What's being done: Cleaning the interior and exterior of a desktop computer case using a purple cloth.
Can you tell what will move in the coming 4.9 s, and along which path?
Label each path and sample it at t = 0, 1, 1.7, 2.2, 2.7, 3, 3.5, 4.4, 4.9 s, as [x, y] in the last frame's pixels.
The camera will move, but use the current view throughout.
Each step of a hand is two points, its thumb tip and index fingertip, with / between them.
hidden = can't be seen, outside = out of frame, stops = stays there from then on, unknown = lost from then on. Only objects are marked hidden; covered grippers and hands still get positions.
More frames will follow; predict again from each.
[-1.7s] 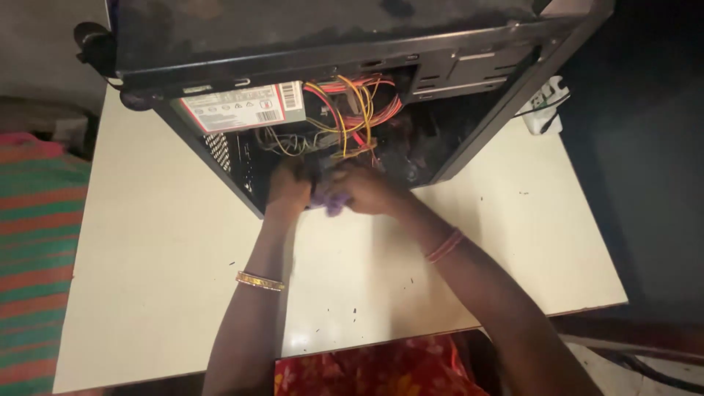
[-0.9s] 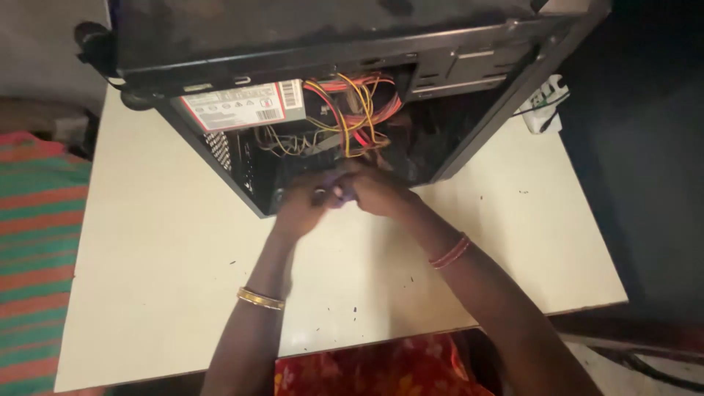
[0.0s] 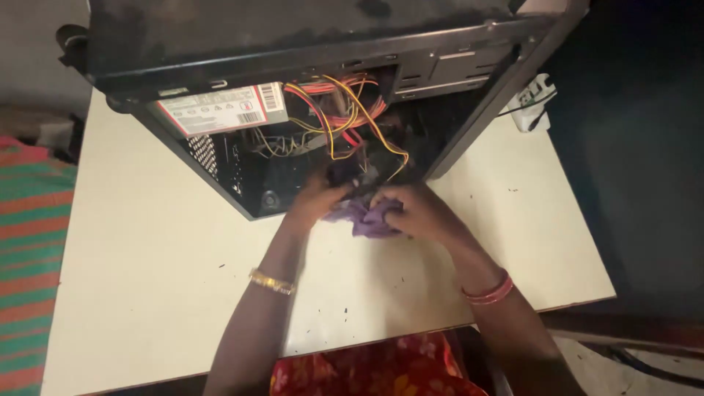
purple cloth: [368, 217] [345, 249] [451, 204] [399, 177] [388, 166] hidden hidden [362, 176] [360, 178]
red and yellow power cable bundle: [357, 143] [344, 157] [338, 143] [310, 146] [310, 153] [305, 141] [307, 139] [324, 125] [324, 125]
left hand: [346, 181]/[329, 156] [322, 196]/[326, 185] [375, 186]/[353, 154] [307, 184]/[302, 172] [292, 173]/[292, 168] [289, 164]/[288, 156] [296, 168]/[290, 165] [368, 203]/[355, 193] [350, 191]/[340, 163]
right hand: [387, 210]/[373, 200] [359, 249]/[350, 254] [490, 190]/[478, 185] [422, 187]/[417, 169] [340, 185]/[333, 171] [356, 150]/[350, 131] [363, 144]/[363, 126] [369, 176]/[350, 162] [351, 135]/[357, 123]

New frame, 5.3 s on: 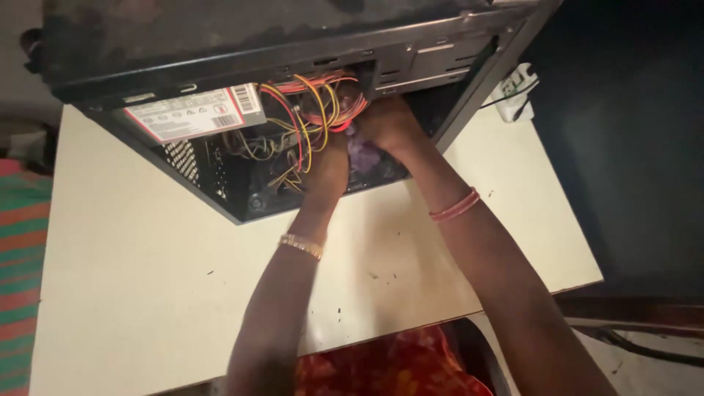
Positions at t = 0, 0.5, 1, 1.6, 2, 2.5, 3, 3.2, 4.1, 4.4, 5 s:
purple cloth: [363, 152] [368, 144] [385, 166] [371, 167] [355, 181] [277, 184] [277, 187] [351, 173] [326, 165] [325, 166] [331, 171]
left hand: [342, 131]/[338, 125] [360, 155]/[361, 134] [369, 176]/[376, 152] [357, 169]/[373, 149] [353, 189]/[360, 177] [331, 184]/[330, 173] [329, 188]/[329, 186] [337, 191]/[360, 179] [323, 180]/[323, 157] [320, 176]/[318, 159] [320, 174]/[314, 156]
right hand: [354, 109]/[354, 99] [342, 97]/[340, 85] [343, 100]/[340, 88] [349, 109]/[339, 101] [342, 108]/[332, 98] [343, 108]/[329, 100] [340, 107]/[328, 99] [347, 113]/[338, 102] [386, 191]/[382, 195] [392, 208]/[381, 200] [392, 229]/[384, 208]

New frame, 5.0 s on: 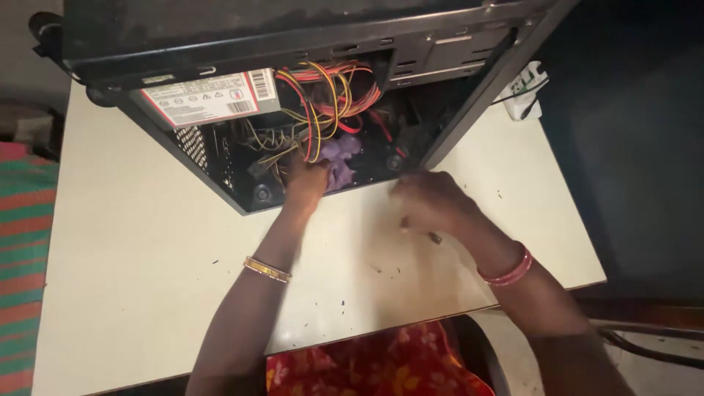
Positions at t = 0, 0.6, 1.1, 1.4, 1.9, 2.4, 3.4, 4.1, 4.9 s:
purple cloth: [340, 160] [342, 176] [342, 185] [348, 164] [340, 170] hidden hidden [307, 158] [340, 158]
red and yellow power cable bundle: [317, 126] [314, 133] [320, 135] [319, 133] [312, 133] [315, 132] [313, 122] [317, 129] [302, 136]
left hand: [329, 162]/[324, 143] [306, 171]/[318, 152] [312, 185]/[314, 167] [324, 181]/[329, 159] [333, 191]/[328, 170] [340, 190]/[333, 176] [333, 195]/[338, 190] [328, 199]/[345, 187] [282, 191]/[270, 166]
right hand: [401, 219]/[393, 198] [337, 195]/[321, 189] [361, 185]/[346, 179] [369, 177]/[359, 172] [353, 176]/[338, 168] [345, 139]/[343, 115] [305, 144]/[306, 126] [316, 154]/[308, 139] [355, 155]/[340, 151]

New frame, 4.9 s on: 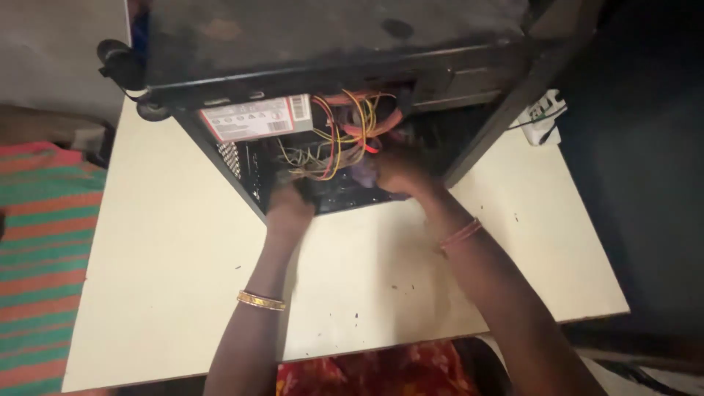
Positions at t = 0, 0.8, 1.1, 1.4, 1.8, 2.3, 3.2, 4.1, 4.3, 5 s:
purple cloth: [364, 173] [312, 202] [452, 182] [316, 201] [448, 181] [377, 185] [383, 191] [381, 192] [351, 179] hidden
red and yellow power cable bundle: [333, 152] [339, 169] [343, 171] [343, 175] [344, 179] [364, 185] [360, 187] [350, 167] stops
left hand: [308, 202]/[298, 178] [277, 180]/[277, 151] [279, 182]/[278, 155] [285, 181]/[275, 154] [291, 180]/[279, 159] [319, 237]/[320, 211] [353, 236]/[357, 213] [291, 163]/[296, 160] [286, 166]/[293, 165] [308, 195]/[297, 167]
right hand: [378, 171]/[365, 166] [328, 202]/[306, 203] [388, 205]/[374, 204] [331, 193]/[313, 181] [412, 200]/[408, 199] [400, 203]/[371, 196] [393, 193]/[370, 185] [372, 168]/[363, 146] [359, 169]/[354, 148] [349, 170]/[343, 154]

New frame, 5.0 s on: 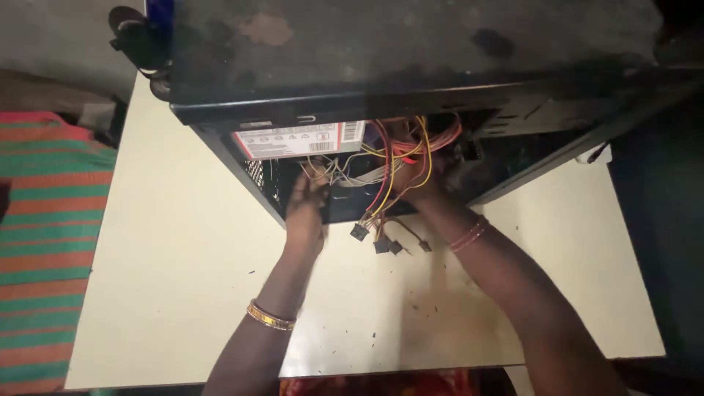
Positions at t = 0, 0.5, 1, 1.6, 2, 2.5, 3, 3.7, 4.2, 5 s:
purple cloth: hidden hidden hidden hidden hidden hidden [391, 183] [437, 186] [482, 196] [451, 192]
left hand: [324, 196]/[313, 165] [316, 212]/[296, 183] [310, 183]/[289, 161] [310, 178]/[288, 160] [313, 178]/[292, 160] [310, 179]/[292, 161] [312, 175]/[289, 157] [312, 175]/[292, 156] [317, 182]/[297, 157] [321, 186]/[301, 159]
right hand: [367, 170]/[362, 152] [354, 152]/[350, 137] [385, 148]/[383, 136] [400, 123]/[400, 118] [395, 140]/[396, 129] [390, 146]/[392, 138] [406, 178]/[404, 172] [445, 159]/[438, 141] [446, 186]/[442, 149] [456, 174]/[449, 155]

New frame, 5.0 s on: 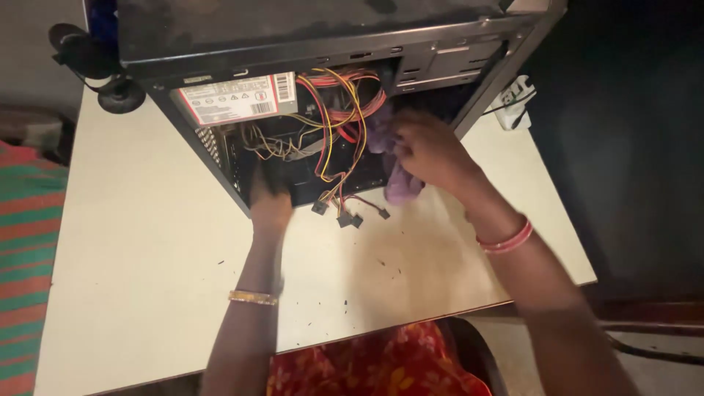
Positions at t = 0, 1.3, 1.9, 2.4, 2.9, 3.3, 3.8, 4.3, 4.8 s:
purple cloth: [396, 165] [365, 158] hidden hidden hidden [392, 161] [389, 168] [388, 173] [392, 162]
left hand: [282, 183]/[260, 160] [377, 168]/[355, 143] [386, 142]/[382, 123] [388, 146]/[384, 139] [393, 140]/[386, 135] [385, 151]/[383, 147] [374, 177]/[380, 165] [375, 177]/[373, 172] [386, 160]/[378, 154]
right hand: [397, 149]/[389, 132] [361, 124]/[359, 113] [365, 106]/[365, 86] [379, 108]/[376, 89] [377, 103]/[373, 83] [378, 105]/[373, 86] [373, 117]/[374, 110] [367, 110]/[360, 103] [361, 79]/[360, 60]

